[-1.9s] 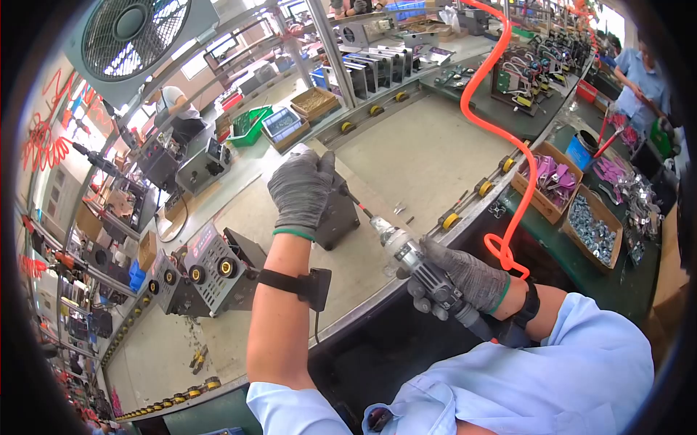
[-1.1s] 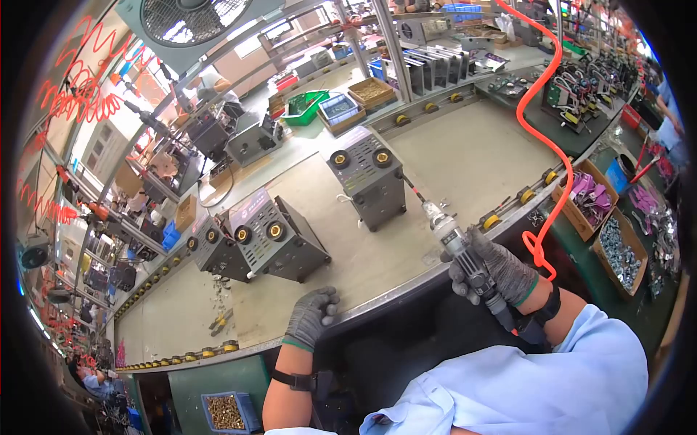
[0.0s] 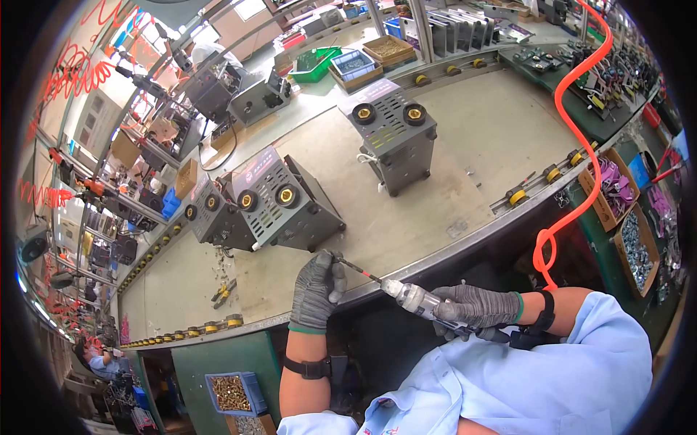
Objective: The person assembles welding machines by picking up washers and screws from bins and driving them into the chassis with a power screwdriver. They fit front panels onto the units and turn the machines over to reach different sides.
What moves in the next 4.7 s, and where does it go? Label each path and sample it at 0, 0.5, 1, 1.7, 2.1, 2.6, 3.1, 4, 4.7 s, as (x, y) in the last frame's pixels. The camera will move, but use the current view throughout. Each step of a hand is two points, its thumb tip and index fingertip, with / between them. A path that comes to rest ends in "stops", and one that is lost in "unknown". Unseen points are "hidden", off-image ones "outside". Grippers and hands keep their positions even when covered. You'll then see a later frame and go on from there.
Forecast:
pneumatic screwdriver: (431, 308) (412, 320) (408, 316) (373, 305) (370, 306) (368, 320) (365, 324) (366, 322) (437, 303)
left hand: (323, 252)/(338, 258) (307, 263)/(321, 274) (261, 238)/(263, 237) (273, 229)/(277, 229) (275, 227)/(279, 228) (273, 227)/(278, 226) (272, 226)/(280, 227) (305, 283)/(316, 276) (332, 244)/(344, 246)
right hand: (439, 311)/(430, 317) (413, 322)/(414, 328) (421, 314)/(407, 328) (376, 308)/(378, 321) (370, 314)/(370, 318) (368, 307)/(372, 335) (363, 307)/(365, 337) (362, 303)/(357, 332) (446, 299)/(437, 316)

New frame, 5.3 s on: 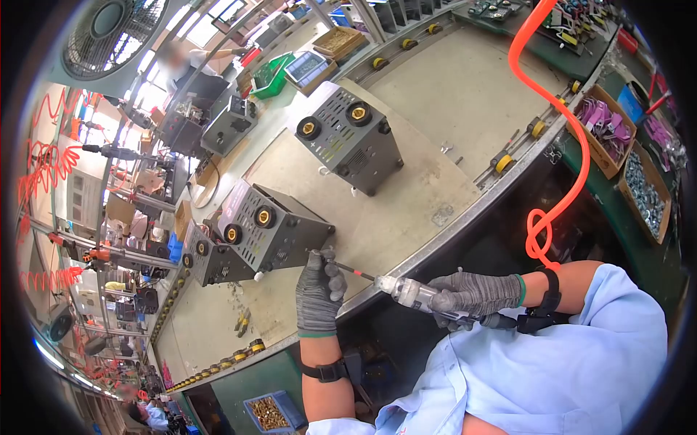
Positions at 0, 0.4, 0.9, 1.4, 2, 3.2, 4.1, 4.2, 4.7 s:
pneumatic screwdriver: (427, 298) (424, 307) (395, 293) (382, 287) (377, 298) (464, 284) (419, 299) (411, 303) (400, 307)
dark gray welding machine: (274, 228) (274, 228) (274, 228) (281, 232) (277, 238) (306, 263) (282, 206) stops
left hand: (310, 253)/(327, 255) (306, 261)/(324, 265) (255, 237)/(262, 244) (260, 201)/(253, 218) (261, 201)/(253, 217) (337, 306)/(312, 295) (259, 301)/(253, 305) (250, 301)/(245, 308) (267, 297)/(261, 306)
right hand: (431, 303)/(426, 308) (428, 310)/(423, 316) (402, 290)/(403, 311) (379, 281)/(387, 301) (373, 281)/(376, 308) (474, 274)/(456, 291) (419, 309)/(420, 303) (412, 318)/(412, 309) (396, 319)/(403, 309)

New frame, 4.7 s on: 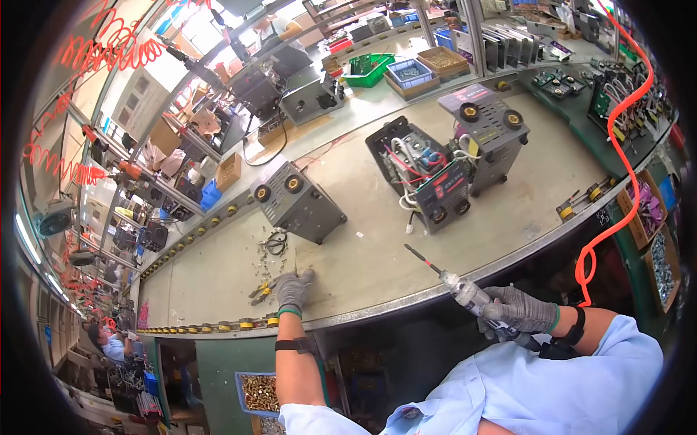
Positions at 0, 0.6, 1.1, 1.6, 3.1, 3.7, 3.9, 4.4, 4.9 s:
pneumatic screwdriver: (481, 304) (433, 300) (413, 304) (408, 318) (410, 282) (414, 307) (407, 307) (395, 304) (389, 310)
dark gray welding machine: (298, 202) (298, 202) (298, 202) (298, 202) (305, 197) (312, 228) stops
left hand: (309, 272)/(296, 280) (307, 281)/(304, 269) (325, 274)/(327, 271) (307, 278)/(324, 284) (282, 213)/(287, 217) (287, 254)/(300, 255) stops
right hand: (485, 311)/(475, 311) (433, 303)/(429, 309) (412, 312)/(413, 314) (415, 325)/(411, 316) (413, 289)/(410, 295) (418, 319)/(414, 326) (409, 313)/(405, 324) (395, 311)/(395, 321) (388, 302)/(394, 333)

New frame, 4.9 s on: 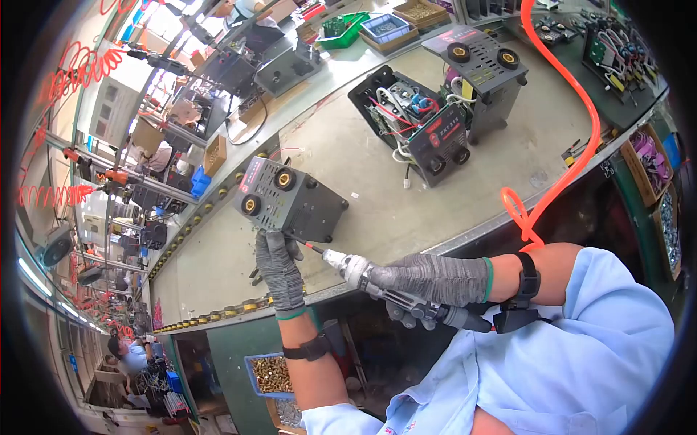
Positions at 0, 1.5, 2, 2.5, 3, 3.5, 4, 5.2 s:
pneumatic screwdriver: (376, 282) (417, 317) (418, 315) (427, 322) (414, 304) (428, 296) (423, 239) (413, 232)
left hand: (270, 227)/(283, 229) outside outside (262, 385)/(269, 379) (279, 283)/(299, 284) (293, 272)/(309, 281) (261, 181)/(248, 180) (280, 154)/(254, 169)
right hand: (372, 274)/(386, 306) (414, 293)/(411, 320) (418, 294)/(415, 318) (423, 317)/(424, 318) (426, 317)/(417, 313) (432, 299)/(430, 312) (426, 230)/(426, 259) (406, 207)/(405, 250)

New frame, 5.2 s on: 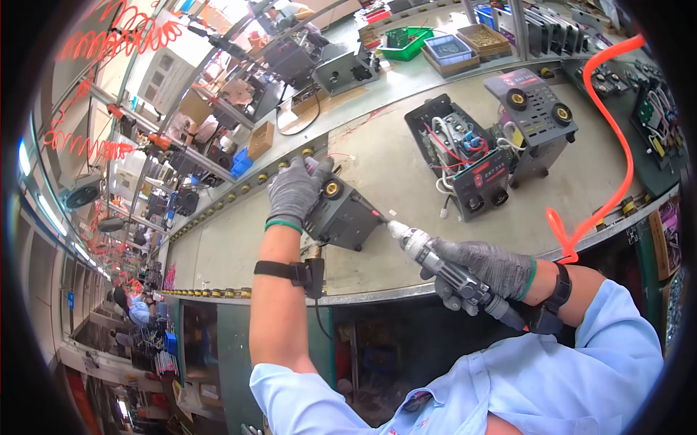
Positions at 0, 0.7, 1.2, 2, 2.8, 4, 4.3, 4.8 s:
pneumatic screwdriver: (441, 266) (439, 271) (434, 271) (431, 265) (490, 292) (528, 319) (533, 323) (539, 283)
dark gray welding machine: (338, 209) (341, 208) (341, 206) (344, 204) (345, 205) (373, 235) (372, 238) (356, 203)
left hand: (331, 162)/(302, 170) (331, 162)/(304, 170) (330, 160)/(306, 171) (329, 161)/(303, 168) (337, 165)/(302, 164) (419, 282)/(392, 241) (386, 296)/(379, 263) (365, 239)/(356, 209)
right hand: (440, 243)/(430, 280) (436, 242)/(421, 282) (434, 241)/(419, 279) (437, 234)/(418, 274) (489, 322)/(481, 291) (526, 350)/(515, 318) (528, 351)/(516, 313) (531, 312)/(528, 277)

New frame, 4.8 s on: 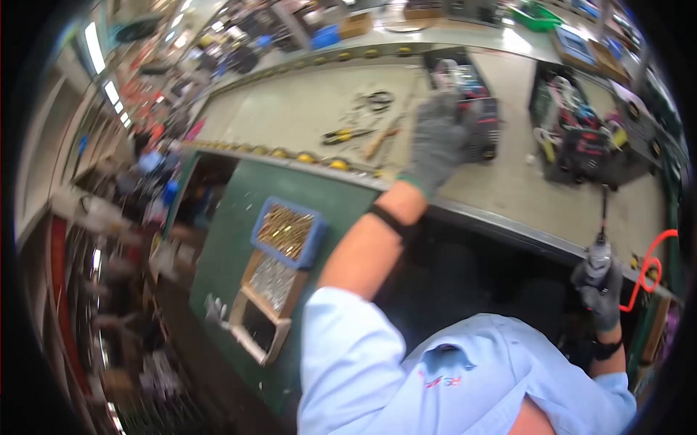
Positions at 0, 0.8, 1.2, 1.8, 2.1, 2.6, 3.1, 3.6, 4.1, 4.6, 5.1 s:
pneumatic screwdriver: (597, 266) (508, 264) (409, 270) (488, 273) (494, 291) (487, 287) (488, 288) (502, 288) (455, 264) (588, 210) (593, 213)
spare gray work glove: (216, 312) (214, 313) (256, 273) (444, 233) (432, 253) (414, 253) (432, 250) (417, 235) (396, 283) (217, 293) hidden
left hand: (465, 136)/(477, 100) (217, 309)/(214, 308) (257, 267)/(258, 253) (427, 228)/(430, 226) (407, 220)/(425, 222) (402, 246)/(418, 241) (425, 249)/(435, 235) (434, 243)/(431, 236) (385, 279)/(387, 275) (210, 277)/(204, 275) (291, 203)/(286, 190)
right hand: (581, 290)/(587, 257) (504, 293)/(503, 264) (407, 307)/(401, 263) (484, 298)/(468, 269) (513, 302)/(473, 303) (491, 313)/(465, 294) (497, 315)/(471, 297) (499, 323)/(483, 282) (456, 295)/(454, 261) (590, 228)/(589, 202) (597, 228)/(596, 203)

